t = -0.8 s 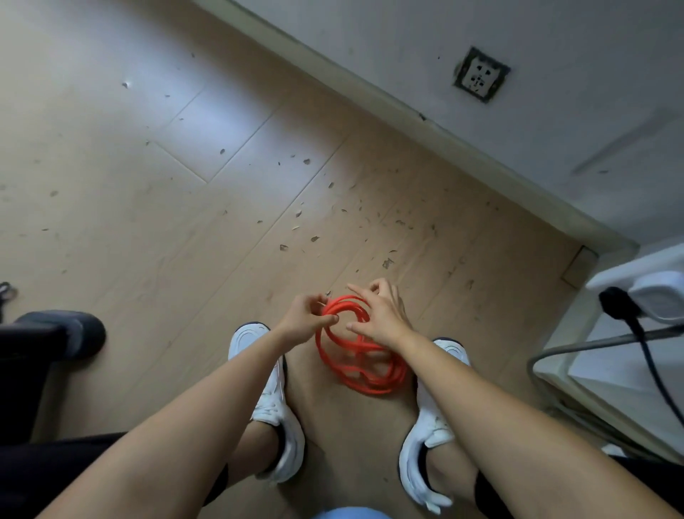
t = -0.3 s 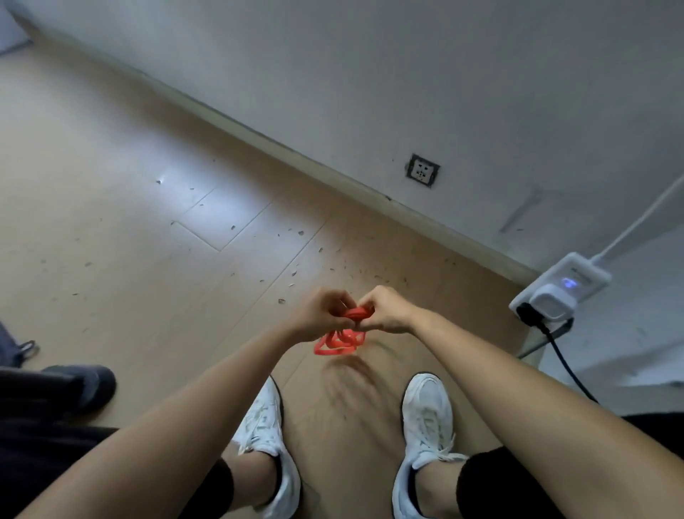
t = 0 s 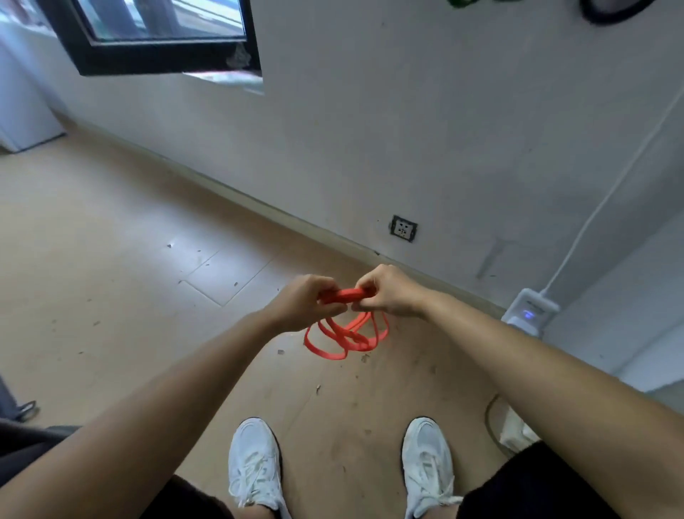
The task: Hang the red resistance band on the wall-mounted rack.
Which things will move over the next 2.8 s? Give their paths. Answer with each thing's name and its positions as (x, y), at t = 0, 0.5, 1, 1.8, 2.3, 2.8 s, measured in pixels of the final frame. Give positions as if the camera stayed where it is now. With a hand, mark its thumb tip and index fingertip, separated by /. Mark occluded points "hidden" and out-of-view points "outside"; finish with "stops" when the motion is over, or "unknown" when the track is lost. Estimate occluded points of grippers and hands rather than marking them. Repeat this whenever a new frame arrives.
red resistance band: (345, 316) (377, 171) outside outside outside outside
left hand: (343, 308)/(336, 306) (355, 198)/(351, 203) outside outside outside outside
right hand: (353, 308)/(356, 308) (405, 180)/(398, 177) outside unknown

